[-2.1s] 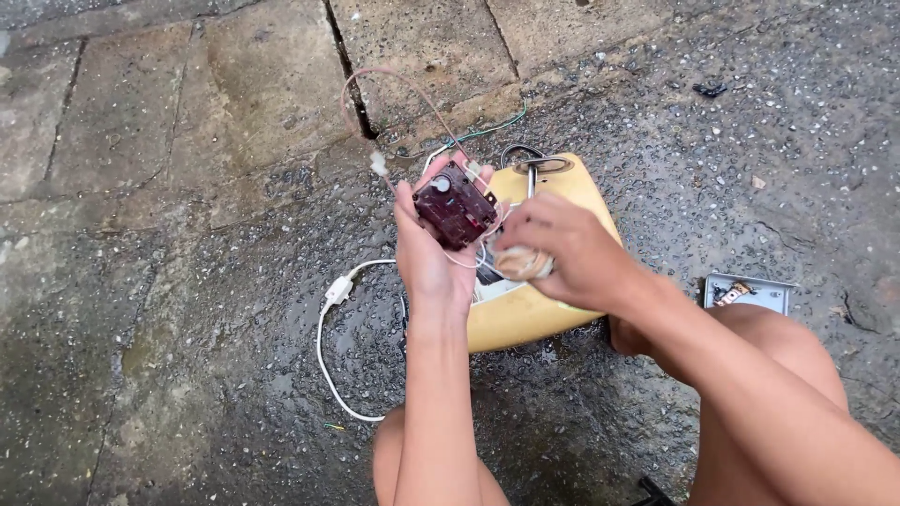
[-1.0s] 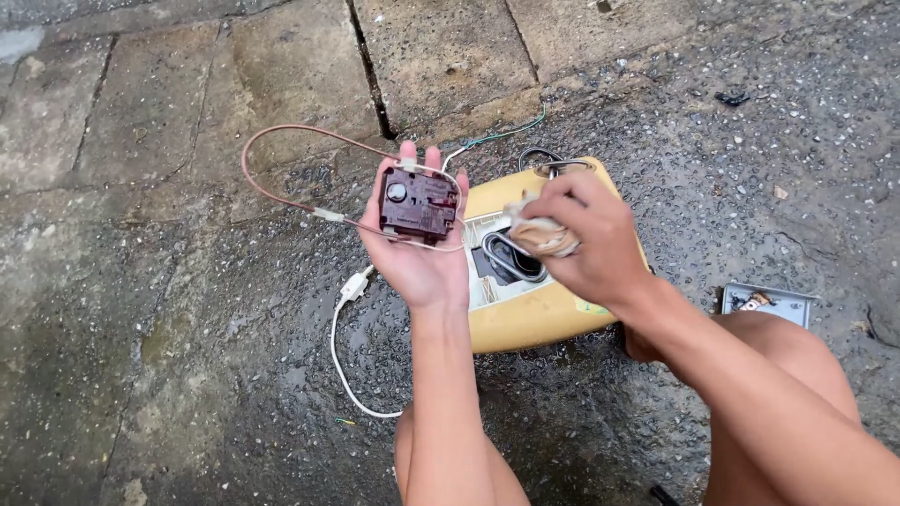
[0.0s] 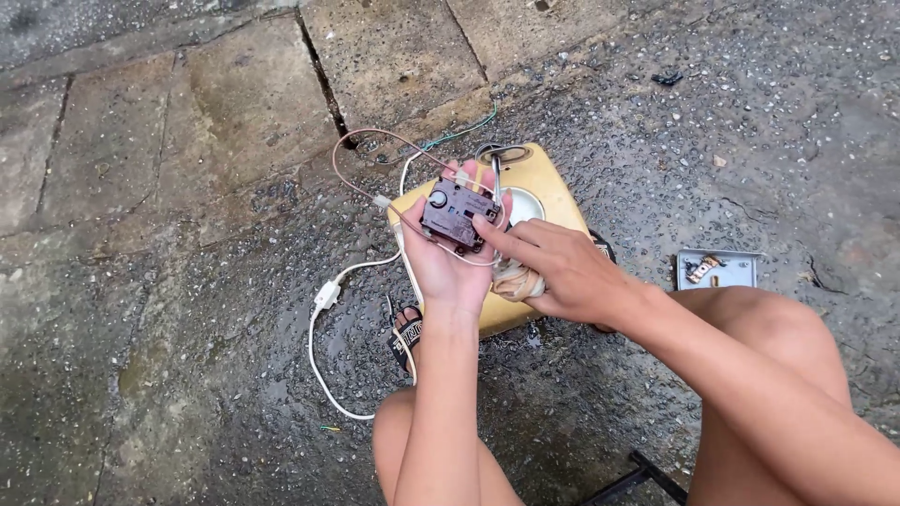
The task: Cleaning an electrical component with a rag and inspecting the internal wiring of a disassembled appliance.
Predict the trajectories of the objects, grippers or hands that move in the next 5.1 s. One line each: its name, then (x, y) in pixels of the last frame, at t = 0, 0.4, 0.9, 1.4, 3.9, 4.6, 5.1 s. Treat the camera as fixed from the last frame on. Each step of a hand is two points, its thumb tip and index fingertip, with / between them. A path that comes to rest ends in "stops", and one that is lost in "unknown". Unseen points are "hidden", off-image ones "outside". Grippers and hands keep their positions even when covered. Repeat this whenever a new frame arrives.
dark maroon thermostat with wires: (458, 215) (429, 229) (426, 246) (413, 276) (394, 239) (498, 213) (482, 188)
stained beige rag: (516, 280) (717, 168) (799, 376) (746, 417) hidden hidden hidden
left hand: (416, 199)/(446, 162) (391, 208)/(420, 184) (404, 227)/(424, 206) (398, 250)/(417, 236) (386, 216)/(397, 216) (503, 217)/(470, 194) (501, 202)/(464, 180)
right hand: (505, 287)/(477, 226) (720, 159)/(724, 151) (847, 376)/(799, 345) (756, 399)/(743, 381) (697, 171)/(681, 156) (554, 119)/(512, 160) (513, 185)/(512, 179)

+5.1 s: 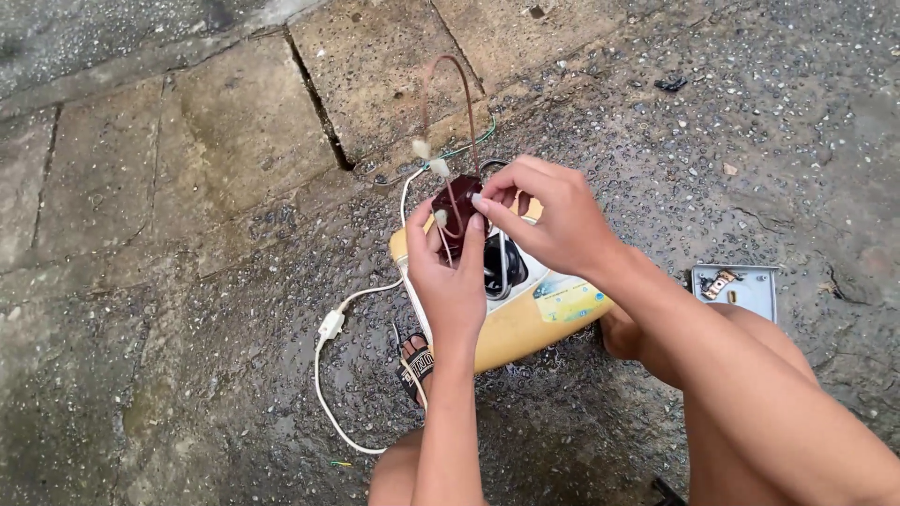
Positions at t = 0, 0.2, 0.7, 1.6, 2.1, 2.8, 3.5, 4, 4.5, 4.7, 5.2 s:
dark maroon thermostat with wires: (457, 207) (459, 218) (447, 220) (372, 266) (367, 280) (408, 273) (307, 265) (394, 257) (475, 268) (458, 254) (438, 261)
left hand: (475, 221)/(439, 199) (481, 221)/(450, 189) (463, 220)/(434, 188) (376, 263)/(359, 245) (373, 281)/(362, 271) (407, 275)/(395, 260) (307, 262)/(293, 262) (398, 253)/(386, 247) (477, 268)/(461, 243) (470, 263)/(451, 233) (444, 257)/(410, 230)
right hand: (486, 204)/(484, 199) (486, 201)/(492, 210) (478, 194)/(484, 219) (558, 172)/(556, 166) (532, 225)/(529, 212) (558, 222)/(546, 204) (576, 222)/(567, 208) (563, 219)/(555, 197) (533, 186)/(520, 178) (540, 187)/(536, 171) (520, 229)/(508, 186)

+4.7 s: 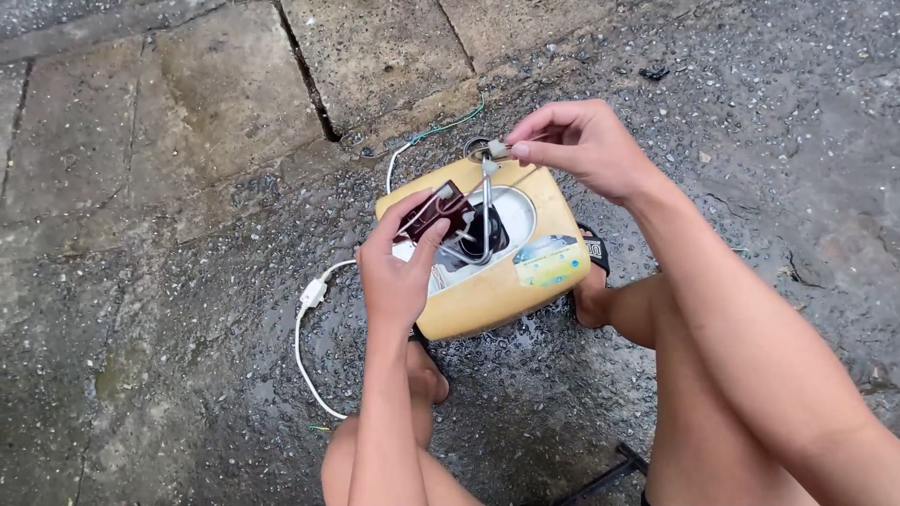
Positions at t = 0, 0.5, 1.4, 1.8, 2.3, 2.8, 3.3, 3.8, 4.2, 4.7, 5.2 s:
dark maroon thermostat with wires: (436, 215) (408, 215) (187, 214) (175, 225) (262, 222) (333, 185) (437, 195) (644, 234) (654, 285) (728, 218) hidden
metal heating element with oval flange: (487, 214) (487, 214) (487, 214) (487, 214) (487, 214) (477, 206) (553, 128) (836, 29) (832, 33) (762, 43) (600, 49)
black rubber gasket ring: (482, 231) (482, 231) (482, 231) (482, 231) (482, 231) (474, 220) (544, 158) (770, 60) (777, 78) (725, 74) (587, 77)
left hand: (448, 223)/(430, 194) (423, 217)/(389, 190) (196, 219)/(198, 241) (210, 215)/(210, 232) (313, 212)/(294, 207) (364, 191)/(349, 184) (428, 217)/(417, 199) (621, 252)/(620, 243) (631, 301)/(635, 288) (551, 211)/(547, 194) (504, 238)/(481, 229)
right hand: (517, 154)/(514, 139) (497, 195)/(486, 152) (501, 191)/(502, 183) (502, 203)/(499, 190) (515, 211)/(523, 201) (480, 214)/(505, 220) (570, 152)/(569, 162) (777, 101)/(764, 100) (780, 119)/(772, 111) (731, 107)/(733, 101) (606, 96)/(607, 94)

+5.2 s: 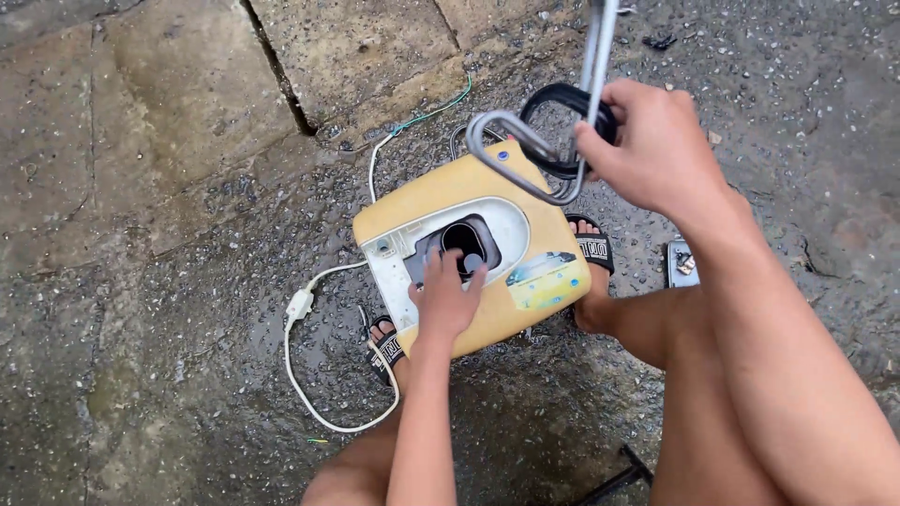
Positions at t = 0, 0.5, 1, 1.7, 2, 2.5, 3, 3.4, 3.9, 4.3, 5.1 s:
metal heating element with oval flange: (579, 119) (404, 171) (410, 238) (456, 198) (457, 229) (445, 256) (435, 237) (456, 248) (456, 266) (459, 264) (458, 259)
black rubber gasket ring: (567, 131) (433, 188) (451, 136) (478, 151) (473, 208) (445, 207) (468, 143) (489, 152) (497, 184) (448, 245) (449, 244)
left hand: (484, 271)/(459, 257) (385, 238)/(347, 219) (349, 240)/(325, 210) (374, 233)/(377, 218) (459, 221)/(414, 216) (403, 189)/(407, 190) (381, 179)/(393, 176) (432, 237)/(455, 221) (441, 263)/(431, 251) (443, 260)/(424, 257) (432, 256)/(425, 252)
right hand: (592, 133)/(594, 128) (480, 167)/(471, 150) (534, 94)/(487, 136) (469, 145)/(475, 160) (452, 171)/(465, 184) (433, 170)/(440, 192) (461, 156)/(461, 153) (487, 171)/(479, 158) (503, 193)/(502, 203) (465, 233)/(467, 242) (479, 241)/(481, 240)

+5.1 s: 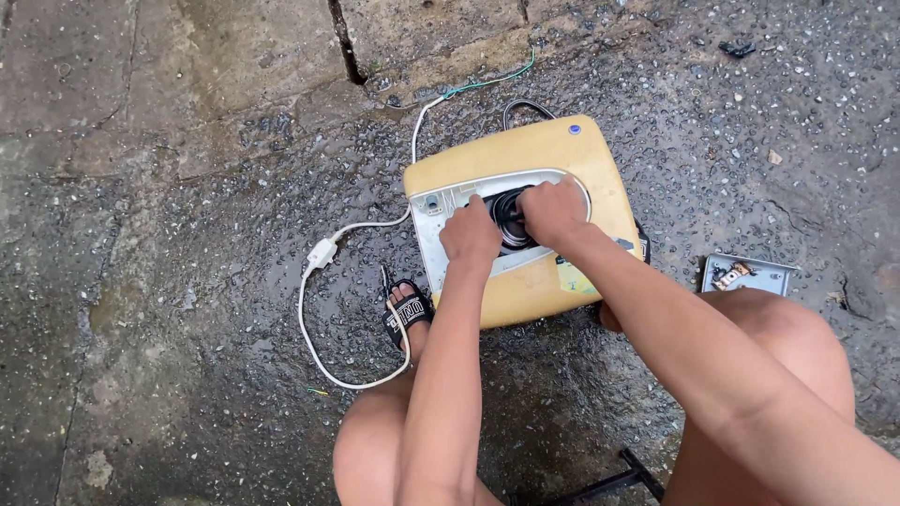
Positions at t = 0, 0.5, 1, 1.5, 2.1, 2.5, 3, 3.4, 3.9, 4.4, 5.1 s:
black rubber gasket ring: (509, 211) (510, 213) (510, 208) (517, 206) (520, 205) (536, 194) (522, 219) (521, 222) (521, 220) (516, 210) (511, 208)
left hand: (483, 222)/(476, 217) (487, 213)/(491, 211) (497, 213)/(496, 203) (500, 218)/(503, 204) (496, 215)/(502, 207) (499, 215)/(502, 213) (493, 218)/(495, 209) (495, 220)/(499, 209) (503, 221)/(494, 206) (516, 233)/(500, 223) (504, 219)/(502, 213)
right hand: (532, 215)/(534, 214) (533, 220)/(528, 214) (528, 221)/(525, 216) (526, 224)/(523, 222) (521, 226)/(521, 222) (555, 171)/(544, 176) (546, 209)/(544, 203) (529, 233)/(523, 222) (531, 227)/(529, 226) (525, 219)/(521, 218) (527, 216)/(524, 219)

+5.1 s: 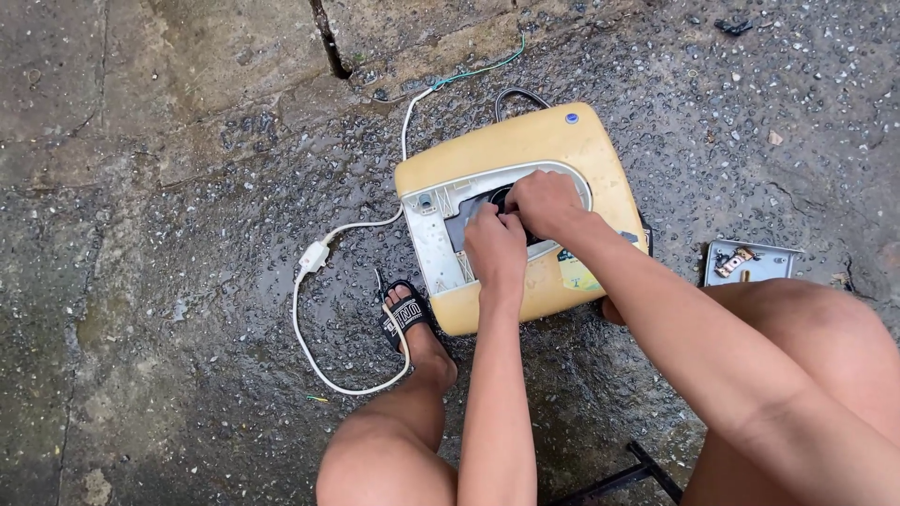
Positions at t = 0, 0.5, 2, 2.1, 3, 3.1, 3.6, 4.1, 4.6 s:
black rubber gasket ring: (506, 205) (514, 216) stops
left hand: (499, 218)/(497, 212) (528, 226)/(512, 225) (502, 236)/(516, 218) (504, 237)/(516, 218) (511, 241)/(511, 228) (508, 238)/(510, 226) (496, 221)/(497, 215) (494, 211)/(490, 213) (492, 211)/(494, 208)

